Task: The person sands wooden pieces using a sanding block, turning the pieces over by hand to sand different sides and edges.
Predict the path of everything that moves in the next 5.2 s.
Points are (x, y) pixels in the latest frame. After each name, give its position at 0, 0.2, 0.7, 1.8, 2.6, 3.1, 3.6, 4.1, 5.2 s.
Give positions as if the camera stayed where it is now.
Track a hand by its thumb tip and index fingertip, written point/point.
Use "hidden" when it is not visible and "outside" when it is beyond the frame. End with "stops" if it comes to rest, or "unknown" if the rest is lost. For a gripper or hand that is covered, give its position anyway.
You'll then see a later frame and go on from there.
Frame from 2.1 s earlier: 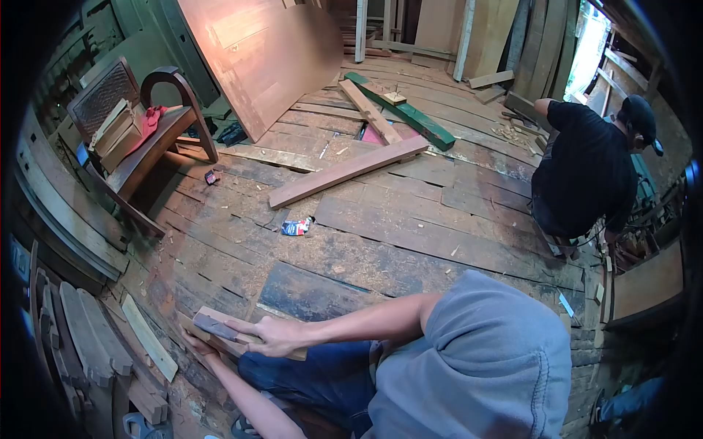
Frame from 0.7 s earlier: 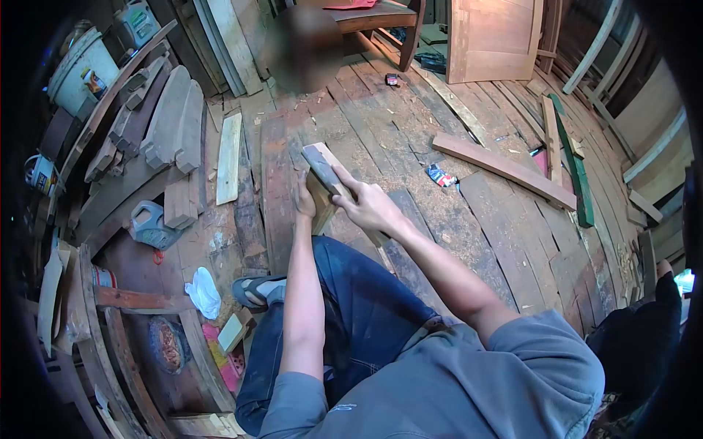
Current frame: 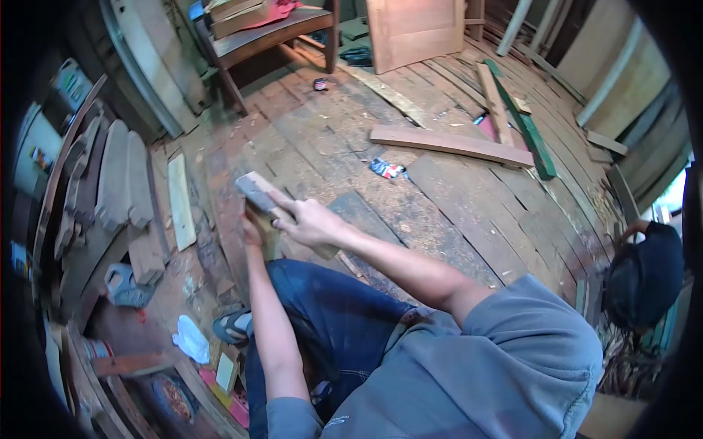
long wooden sanding block with grey sandpaper: (277, 207) (303, 229) (286, 211) (288, 234) stops
left hand: (236, 207)/(251, 194) (237, 211)/(241, 201) (232, 207)/(248, 195) (236, 209)/(244, 198) (249, 216)/(245, 204) stops
right hand: (277, 222)/(273, 189) (309, 250)/(301, 214) (286, 227)/(278, 195) (296, 257)/(285, 216) stops

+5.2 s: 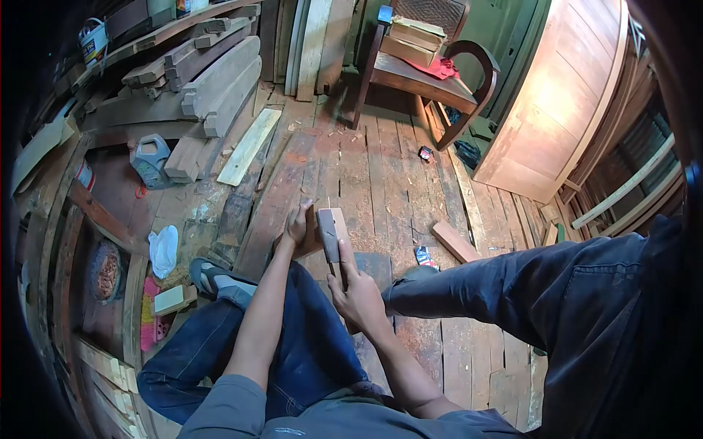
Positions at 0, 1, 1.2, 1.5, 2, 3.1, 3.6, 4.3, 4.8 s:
long wooden sanding block with grey sandpaper: (337, 255) (337, 253) (337, 254) (337, 254) (335, 244) (270, 150) hidden hidden hidden
stack of short light wooden boards: (311, 232) (312, 229) (312, 230) (311, 229) (315, 219) (264, 187) (214, 22) hidden hidden
left hand: (306, 208)/(310, 200) (304, 205)/(312, 200) (304, 208)/(310, 200) (303, 208)/(310, 199) (307, 194)/(314, 188) (264, 164)/(262, 153) (197, 7)/(195, 17) unknown
right hand: (331, 277)/(347, 239) (332, 279)/(347, 241) (332, 279)/(347, 241) (331, 279)/(347, 241) (328, 261)/(344, 224) (261, 168)/(276, 141) unknown

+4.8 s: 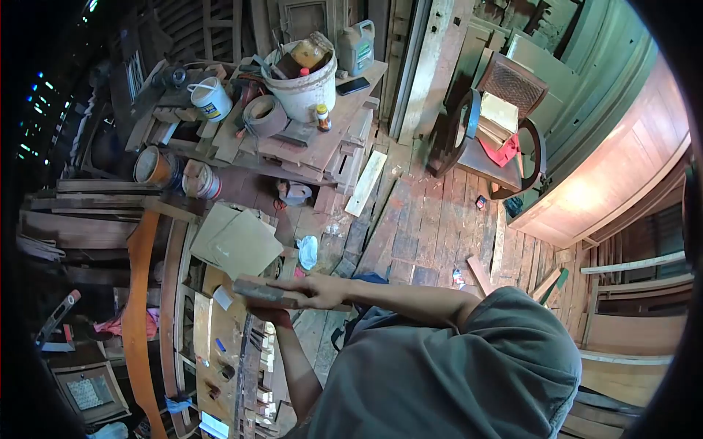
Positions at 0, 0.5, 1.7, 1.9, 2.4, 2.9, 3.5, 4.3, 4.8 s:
long wooden sanding block with grey sandpaper: (280, 293) (282, 291) (282, 305) (281, 304) (280, 302) (279, 297) (277, 291) (338, 188) (313, 159)
stack of short light wooden boards: (269, 308) (272, 305) (273, 312) (272, 311) (271, 310) (265, 305) (264, 299) (283, 275) (319, 236)
left hand: (244, 303)/(249, 284) (249, 300)/(252, 282) (247, 307)/(252, 289) (246, 309)/(253, 288) (255, 297)/(255, 288) (246, 301)/(250, 283) (244, 292)/(248, 275) (249, 271)/(257, 263) (286, 248)/(297, 233)
right hand: (297, 306)/(270, 279) (300, 306)/(273, 277) (299, 318)/(271, 290) (298, 318)/(269, 290) (296, 316)/(270, 287) (296, 312)/(269, 282) (294, 306)/(268, 275) (342, 200)/(344, 186) (319, 155)/(312, 151)

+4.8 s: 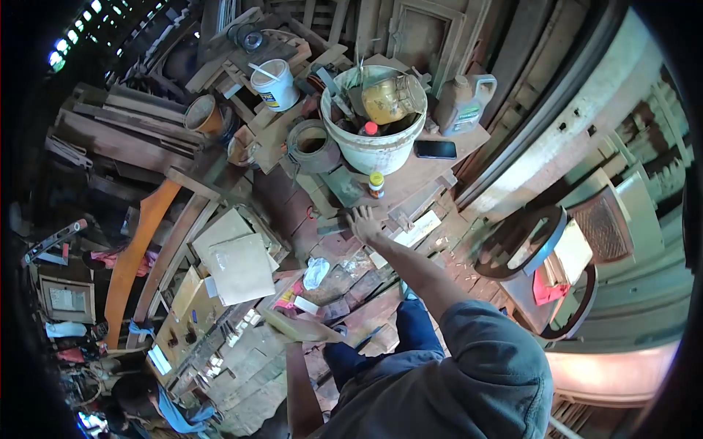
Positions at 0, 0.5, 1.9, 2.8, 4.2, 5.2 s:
long wooden sanding block with grey sandpaper: (345, 223) (349, 220) (349, 220) (349, 220) (238, 422) outside
stack of short light wooden boards: (299, 326) (329, 321) (339, 335) (316, 374) (258, 433) outside
left hand: (262, 323)/(280, 311) (288, 328)/(304, 310) (298, 350)/(308, 328) (299, 381)/(291, 381) outside/(238, 433) outside
right hand: (352, 225)/(348, 214) (431, 167)/(435, 143) (419, 259)/(415, 242) (362, 223)/(346, 213) (251, 403)/(256, 411) outside

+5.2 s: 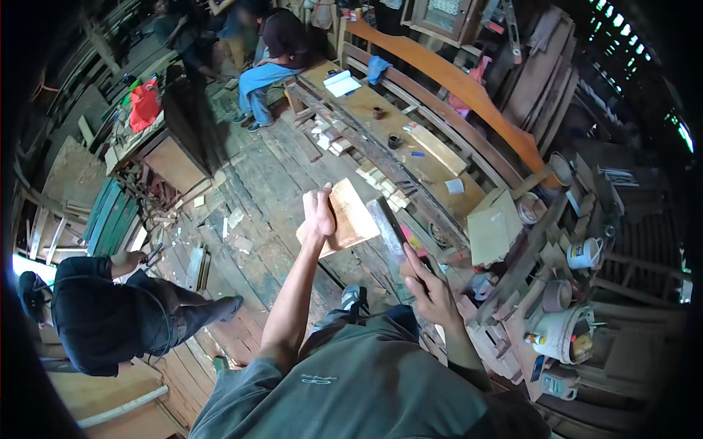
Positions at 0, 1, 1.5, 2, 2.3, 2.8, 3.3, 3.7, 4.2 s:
long wooden sanding block with grey sandpaper: (400, 248) (508, 229) (532, 276) (538, 298) (509, 326) (431, 376) (351, 374) (356, 372) (355, 367)
stack of short light wooden boards: (343, 218) (444, 235) (491, 268) (491, 286) (477, 298) (423, 328) (376, 342) (366, 348) (361, 350)
left hand: (330, 195)/(326, 183) (447, 200)/(438, 212) (490, 240)/(486, 246) (473, 289)/(483, 278) (456, 298)/(465, 296) (411, 322)/(419, 323) (373, 342)/(381, 340) (364, 349)/(374, 348) (358, 351)/(368, 355)
right hand: (408, 279)/(407, 246) (475, 257)/(487, 243) (503, 280)/(516, 268) (508, 296)/(523, 297) (486, 313)/(498, 325) (420, 358)/(421, 363) (348, 366)/(348, 369) (355, 367)/(354, 371) (354, 363)/(354, 371)

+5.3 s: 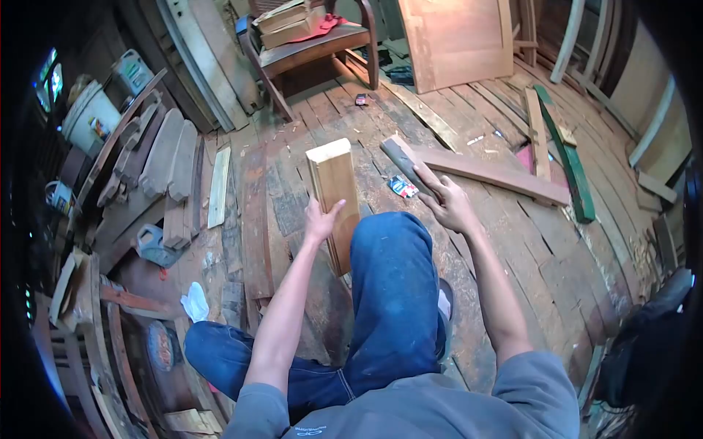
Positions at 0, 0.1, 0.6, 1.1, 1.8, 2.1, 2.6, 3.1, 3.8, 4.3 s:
long wooden sanding block with grey sandpaper: (415, 172) (410, 173) (430, 174) (443, 191) (366, 180) (366, 191) (399, 170) (404, 167) (378, 175) (395, 168)
stack of short light wooden boards: (336, 203) (336, 202) (347, 191) (378, 195) (367, 199) (366, 207) (374, 198) (371, 190) stops
left hand: (343, 200)/(329, 191) (346, 200)/(329, 188) (355, 192)/(337, 178) (382, 199)/(365, 183) (365, 194)/(359, 180) (364, 195)/(356, 182) (383, 186)/(373, 167) (375, 185)/(365, 175) (378, 184)/(362, 173) (373, 183)/(359, 174)
right hand: (421, 198)/(416, 169) (418, 199)/(412, 171) (433, 201)/(434, 170) (443, 214)/(449, 174) (381, 194)/(359, 179) (382, 203)/(361, 186) (393, 189)/(400, 156) (398, 181)/(404, 150) (379, 195)/(379, 161) (391, 184)/(395, 156)

